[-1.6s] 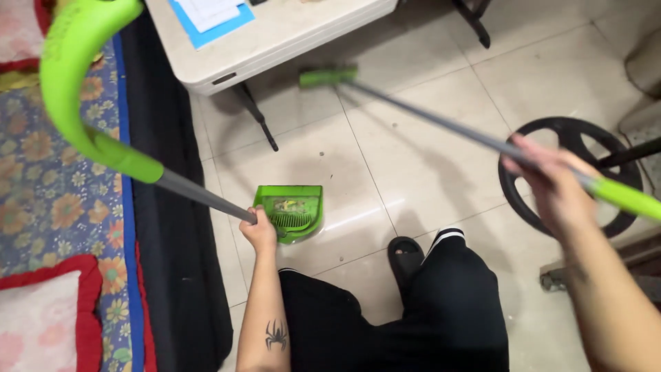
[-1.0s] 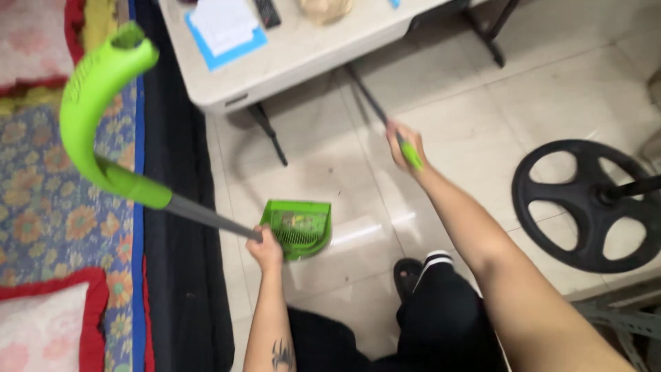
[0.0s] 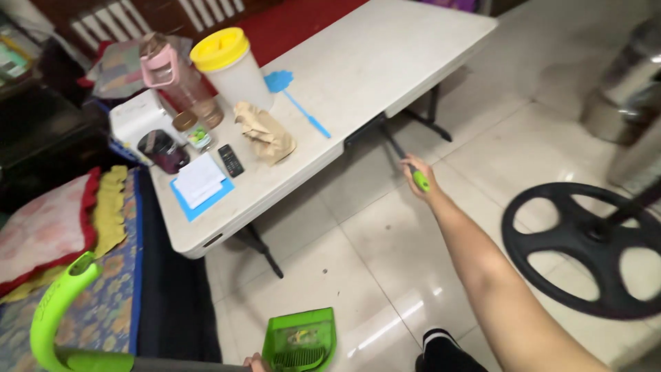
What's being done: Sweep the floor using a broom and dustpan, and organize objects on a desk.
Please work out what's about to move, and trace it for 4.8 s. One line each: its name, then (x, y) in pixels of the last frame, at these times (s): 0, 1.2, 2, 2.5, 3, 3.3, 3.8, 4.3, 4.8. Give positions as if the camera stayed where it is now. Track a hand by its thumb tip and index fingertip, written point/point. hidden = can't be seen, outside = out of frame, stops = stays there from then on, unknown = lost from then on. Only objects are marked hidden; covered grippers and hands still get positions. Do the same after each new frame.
green broom with grey handle: (399, 148) (463, 197) (531, 244) (473, 136) (516, 153) (539, 226) (484, 190) (428, 240) (413, 240)
green long-handled dustpan: (299, 341) (290, 344) (290, 348) (290, 348) (290, 349) (290, 349) (286, 352) (281, 360) (280, 365)
right hand: (403, 167)/(401, 161) (501, 215)/(494, 217) (598, 265)/(583, 263) (493, 141)/(489, 137) (550, 157)/(542, 154) (620, 240)/(601, 233) (510, 202)/(511, 201) (441, 243)/(445, 243) (442, 228)/(432, 231)

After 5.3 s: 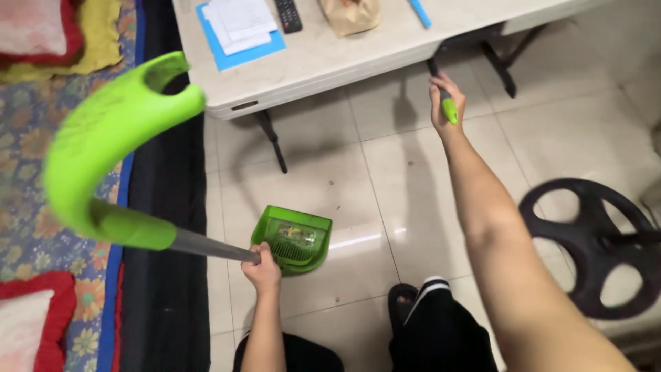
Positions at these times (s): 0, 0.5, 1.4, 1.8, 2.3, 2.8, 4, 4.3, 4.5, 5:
green broom with grey handle: (438, 83) (440, 135) (455, 134) (480, 148) (447, 307) (366, 182) (494, 164) (445, 162) (463, 217) (534, 268)
green long-handled dustpan: (292, 239) (290, 244) (286, 221) (257, 81) (159, 57) (103, 167) (125, 160) (173, 149) (174, 145) (197, 141)
left hand: (263, 243)/(266, 256) (262, 243)/(264, 255) (261, 251)/(238, 241) (145, 192)/(18, 118) (103, 313)/outside outside outside outside outside outside
right hand: (433, 88)/(431, 81) (455, 162)/(456, 156) (500, 176)/(484, 161) (537, 226)/(538, 230) outside (447, 269)/(467, 269) (600, 236)/(601, 235) (486, 207)/(485, 216) (555, 322)/(555, 323) outside

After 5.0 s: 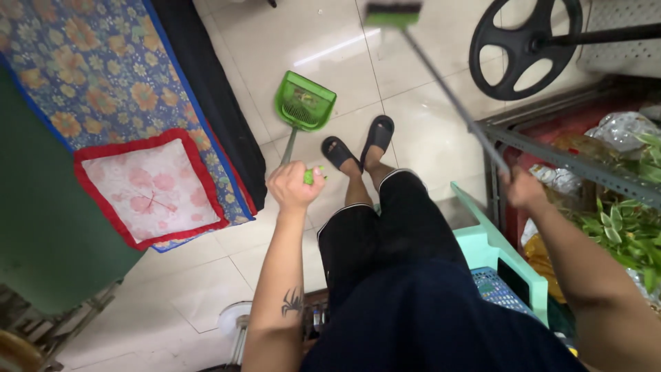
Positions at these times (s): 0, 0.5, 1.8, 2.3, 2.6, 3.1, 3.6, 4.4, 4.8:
green broom with grey handle: (451, 96) (484, 44) outside outside outside outside outside (420, 56) (474, 46)
green long-handled dustpan: (305, 101) (325, 102) (301, 103) stops
left hand: (318, 167)/(303, 178) (312, 167)/(300, 178) (448, 61)/(459, 22) outside outside outside outside (434, 160)/(431, 136) (322, 211)/(290, 186)
right hand: (501, 171)/(511, 175) (487, 104)/(487, 106) outside outside outside outside outside (454, 89)/(454, 93) (497, 111)/(504, 114)

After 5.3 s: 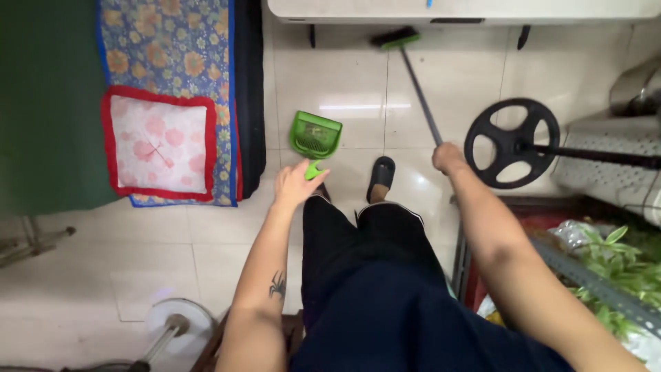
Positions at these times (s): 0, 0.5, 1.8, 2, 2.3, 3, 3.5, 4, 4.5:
green broom with grey handle: (422, 101) (405, 198) (418, 186) (428, 157) (409, 177) (337, 237) (369, 236) (314, 260) (357, 243)
green long-handled dustpan: (315, 135) (300, 140) (305, 153) (305, 155) (294, 161) (254, 188) (259, 213) (278, 216) (269, 234)
left hand: (327, 175)/(312, 170) (306, 175)/(288, 169) (294, 189)/(275, 185) (293, 203)/(276, 199) (268, 211)/(254, 208) (204, 213)/(190, 211) (259, 244)/(248, 231) (286, 248)/(273, 234) (268, 266)/(255, 254)
right hand: (438, 156)/(441, 161) (416, 264)/(422, 264) (426, 255)/(432, 237) (425, 218)/(433, 205) (400, 225)/(413, 209) (322, 297)/(329, 292) (354, 289)/(362, 290) (316, 321)/(322, 316) (355, 311)/(364, 310)

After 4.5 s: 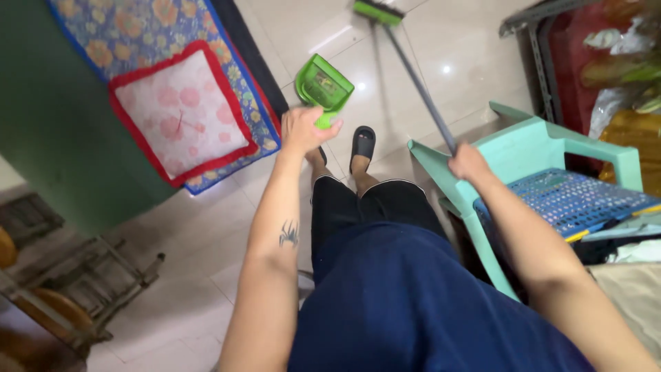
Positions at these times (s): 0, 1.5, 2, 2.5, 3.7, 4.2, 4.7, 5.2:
green broom with grey handle: (419, 87) (420, 98) (391, 157) (385, 93) (407, 95) (371, 149) (377, 223) (411, 197)
green long-handled dustpan: (323, 85) (301, 133) (297, 138) (294, 144) (296, 187) (301, 222) (295, 249) (297, 260)
left hand: (341, 122)/(321, 120) (324, 166)/(307, 163) (318, 166)/(299, 167) (321, 173)/(301, 173) (318, 244)/(301, 253) (320, 250)/(306, 256) (316, 257)/(302, 264) (307, 271)/(298, 281)
right hand: (451, 158)/(460, 154) (440, 161)/(445, 168) (440, 210)/(443, 209) (407, 154)/(413, 155) (437, 129)/(451, 136) (421, 192)/(428, 187) (437, 248)/(441, 245) (458, 245)/(465, 245)

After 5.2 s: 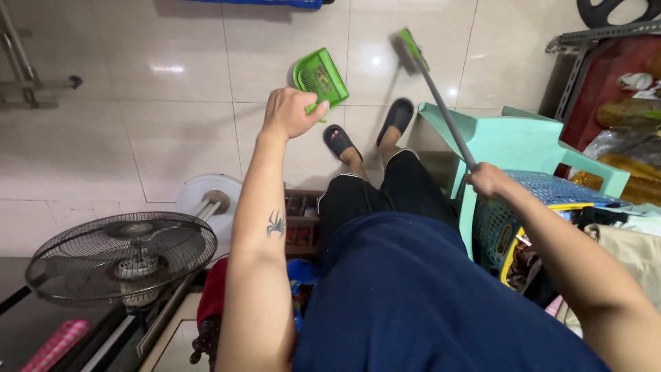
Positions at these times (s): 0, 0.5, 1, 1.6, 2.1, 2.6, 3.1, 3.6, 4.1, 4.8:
green broom with grey handle: (444, 112) (364, 130) (405, 101) (362, 123) (419, 100) (426, 95) (429, 95) (429, 91) (448, 89) (477, 85)
green long-handled dustpan: (320, 80) (316, 82) (311, 102) (297, 109) (294, 107) (303, 99) (309, 84) (307, 70) (309, 82) (299, 99)
left hand: (325, 100)/(303, 111) (332, 108)/(323, 119) (298, 127)/(292, 135) (303, 128)/(297, 139) (286, 134)/(282, 142) (296, 124)/(290, 135) (294, 101)/(290, 111) (293, 107)/(289, 117) (308, 107)/(305, 117) (306, 117)/(304, 127)
right hand: (466, 179)/(470, 184) (384, 185)/(386, 190) (430, 169)/(435, 169) (412, 181)/(415, 177) (492, 106)/(474, 96) (488, 94)/(481, 95) (487, 104)/(484, 104) (484, 111)/(486, 107) unknown

